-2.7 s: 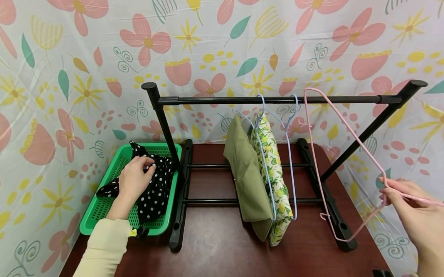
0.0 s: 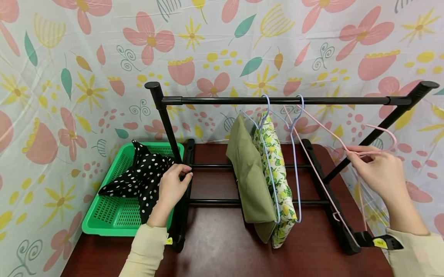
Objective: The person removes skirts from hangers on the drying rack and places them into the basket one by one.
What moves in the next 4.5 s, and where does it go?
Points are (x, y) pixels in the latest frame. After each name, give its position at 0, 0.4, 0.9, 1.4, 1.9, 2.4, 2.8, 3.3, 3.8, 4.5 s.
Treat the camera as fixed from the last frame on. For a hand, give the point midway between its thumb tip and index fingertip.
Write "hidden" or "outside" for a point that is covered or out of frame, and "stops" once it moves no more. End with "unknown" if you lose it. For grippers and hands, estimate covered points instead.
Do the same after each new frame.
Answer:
pink wire hanger: (332, 163) (330, 154) (326, 146) (321, 143) (316, 144) (316, 145) (317, 147) (319, 148) (317, 144) (317, 144)
left hand: (198, 172) (202, 173) (205, 175) (206, 178) stops
right hand: (355, 151) (349, 141) (341, 128) (331, 125) (325, 125) (325, 126) (329, 131) (330, 131) (340, 134) (308, 129)

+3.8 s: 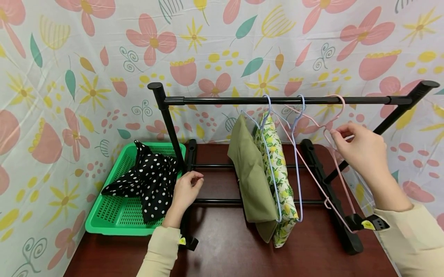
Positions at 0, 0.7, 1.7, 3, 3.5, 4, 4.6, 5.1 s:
left hand: (210, 178) (210, 178) (211, 178) (215, 177) (215, 178) (215, 178) (219, 175) (224, 174)
right hand: (341, 134) (309, 129) (278, 127) (266, 132) (265, 130) (266, 130) (266, 127) (258, 122)

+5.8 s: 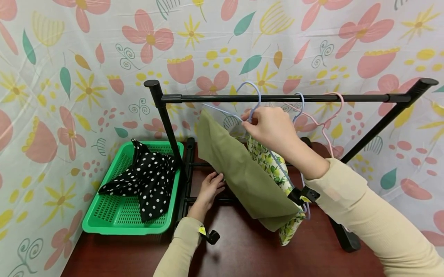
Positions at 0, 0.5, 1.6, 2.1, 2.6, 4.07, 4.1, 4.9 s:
olive green skirt: (242, 172) (241, 170) (241, 172) (237, 170) (234, 170) (228, 165) (228, 165) (220, 161)
blue wire hanger: (251, 138) (251, 137) (262, 136) (267, 136) (267, 137) (264, 140) stops
left hand: (227, 173) (227, 172) (222, 176) (215, 173) (211, 169) (202, 153) (202, 153) (187, 149)
right hand: (251, 122) (251, 118) (261, 117) (264, 118) (266, 121) (265, 121) stops

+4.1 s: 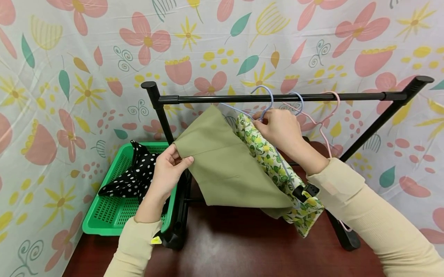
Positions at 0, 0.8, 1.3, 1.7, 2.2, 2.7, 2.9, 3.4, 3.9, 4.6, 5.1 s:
olive green skirt: (226, 165) (218, 162) (213, 160) (210, 158) (207, 156) (205, 156) (204, 156) (187, 148) (177, 157) (117, 166) (98, 164)
left hand: (199, 153) (185, 150) (176, 148) (168, 145) (157, 142) (146, 140) (139, 137) (127, 131) (112, 126) (67, 124) (40, 125)
right hand: (262, 121) (261, 124) (261, 124) (261, 123) (263, 124) (264, 126) (265, 127) (263, 126) (263, 129) (264, 125) (271, 127)

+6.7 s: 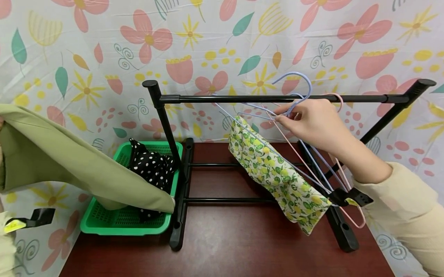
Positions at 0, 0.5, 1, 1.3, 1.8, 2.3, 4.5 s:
olive green skirt: hidden hidden hidden (86, 175) (96, 183) (107, 184) (142, 177)
blue wire hanger: (291, 136) (299, 136) (309, 136) (314, 137) (324, 139) (331, 141) hidden
right hand: (287, 121) (307, 128) (313, 123) (318, 123) (328, 128) (344, 131) unknown

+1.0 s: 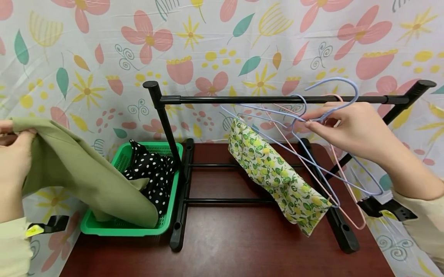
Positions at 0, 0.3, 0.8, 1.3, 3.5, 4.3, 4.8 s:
olive green skirt: hidden (90, 176) (100, 184) (111, 185) (145, 179) stops
blue wire hanger: (311, 137) (316, 138) (326, 140) (333, 141) hidden hidden (382, 170)
right hand: (314, 123) (319, 124) (330, 129) (346, 132) unknown

